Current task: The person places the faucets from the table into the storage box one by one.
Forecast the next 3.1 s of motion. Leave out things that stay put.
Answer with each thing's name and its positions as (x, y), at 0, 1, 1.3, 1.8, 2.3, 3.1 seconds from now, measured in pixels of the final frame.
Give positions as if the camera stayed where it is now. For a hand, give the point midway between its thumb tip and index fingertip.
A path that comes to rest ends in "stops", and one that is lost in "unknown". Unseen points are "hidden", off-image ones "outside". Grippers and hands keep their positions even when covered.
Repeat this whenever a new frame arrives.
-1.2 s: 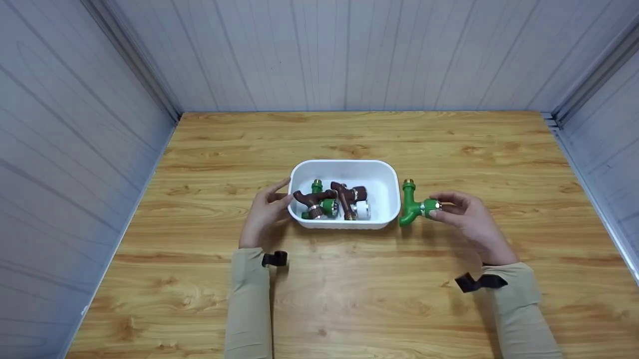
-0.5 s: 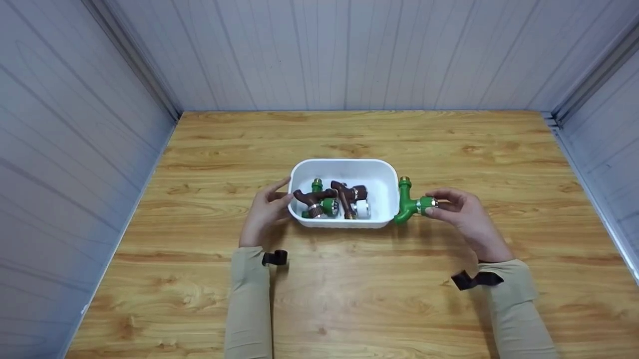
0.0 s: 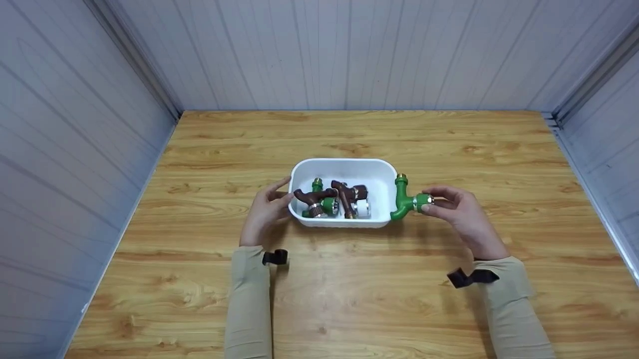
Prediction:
green faucet: (406, 200) (388, 195) (383, 196) (378, 194) (374, 193) (371, 189)
right hand: (420, 199) (402, 192) (396, 192) (389, 190) (386, 189) (381, 184)

